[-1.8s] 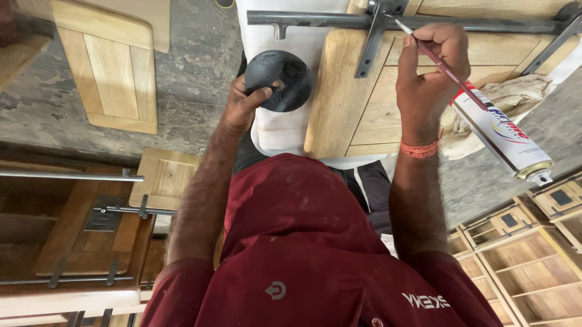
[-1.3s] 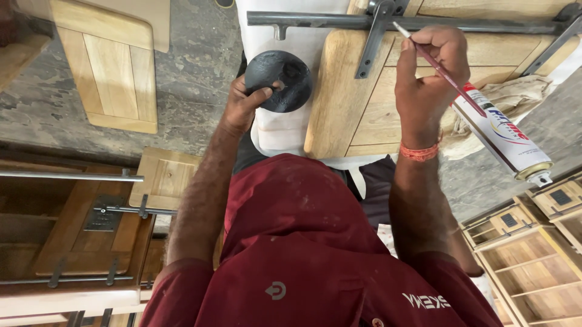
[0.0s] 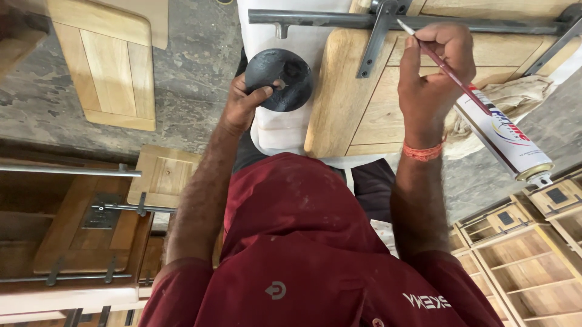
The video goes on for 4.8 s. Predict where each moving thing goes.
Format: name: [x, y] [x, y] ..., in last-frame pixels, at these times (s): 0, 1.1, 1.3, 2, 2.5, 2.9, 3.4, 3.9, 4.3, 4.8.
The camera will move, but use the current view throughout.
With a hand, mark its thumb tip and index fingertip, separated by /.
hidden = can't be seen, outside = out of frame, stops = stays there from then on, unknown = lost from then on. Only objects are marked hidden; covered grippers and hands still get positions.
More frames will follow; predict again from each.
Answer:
black grinding disc: [279, 80] [278, 80] [278, 79] [278, 79] [278, 78] [278, 78] [279, 78] [272, 73] [257, 94] [279, 143]
thin paintbrush with maroon handle: [443, 66] [439, 66] [445, 65] [442, 64] [445, 63] [438, 64] [444, 68] [469, 175] [389, 236] [398, 272]
left hand: [269, 91]/[273, 82] [268, 90]/[272, 81] [268, 90]/[272, 82] [268, 90]/[273, 80] [268, 89]/[272, 80] [268, 90]/[272, 81] [268, 89]/[273, 81] [260, 85]/[264, 69] [245, 104]/[249, 89] [261, 155]/[268, 135]
right hand: [410, 38]/[421, 38] [408, 37]/[419, 41] [413, 38]/[423, 39] [413, 34]/[424, 36] [415, 37]/[425, 37] [410, 34]/[421, 36] [414, 36]/[426, 40] [453, 141]/[466, 147] [379, 214]/[386, 218] [391, 258]/[398, 261]

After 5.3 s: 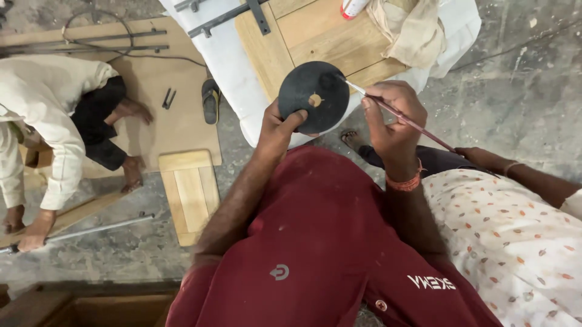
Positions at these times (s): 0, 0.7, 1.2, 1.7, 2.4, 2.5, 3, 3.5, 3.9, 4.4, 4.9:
black grinding disc: [314, 97] [305, 98] [323, 71] [363, 59] [379, 38] [407, 27] [409, 47] [398, 37] [402, 36] [406, 36] [406, 41]
thin paintbrush with maroon handle: [398, 115] [366, 114] [407, 54] outside outside outside outside outside outside outside outside
left hand: [303, 112]/[307, 99] [293, 113]/[297, 100] [315, 91]/[314, 74] [356, 83]/[353, 67] [373, 62]/[370, 42] [401, 52]/[403, 33] [407, 61]/[403, 51] [398, 49]/[394, 41] [402, 47]/[397, 40] [409, 47]/[402, 41] [404, 52]/[399, 45]
right hand: [368, 96]/[372, 92] [337, 98]/[338, 94] [369, 48]/[371, 40] outside outside outside outside outside outside outside outside

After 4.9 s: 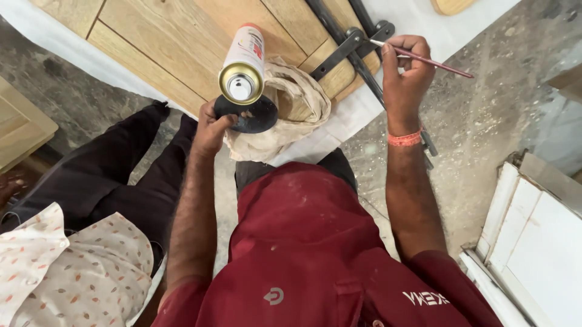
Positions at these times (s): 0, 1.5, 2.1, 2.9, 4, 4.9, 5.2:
thin paintbrush with maroon handle: [417, 57] [407, 59] [409, 60] [404, 59] [398, 60] stops
right hand: [386, 44]/[393, 44] [378, 47]/[383, 46] [379, 46]/[385, 47] [375, 46]/[381, 45] [371, 47]/[377, 47] [370, 55]/[373, 52] [371, 53]/[376, 51]

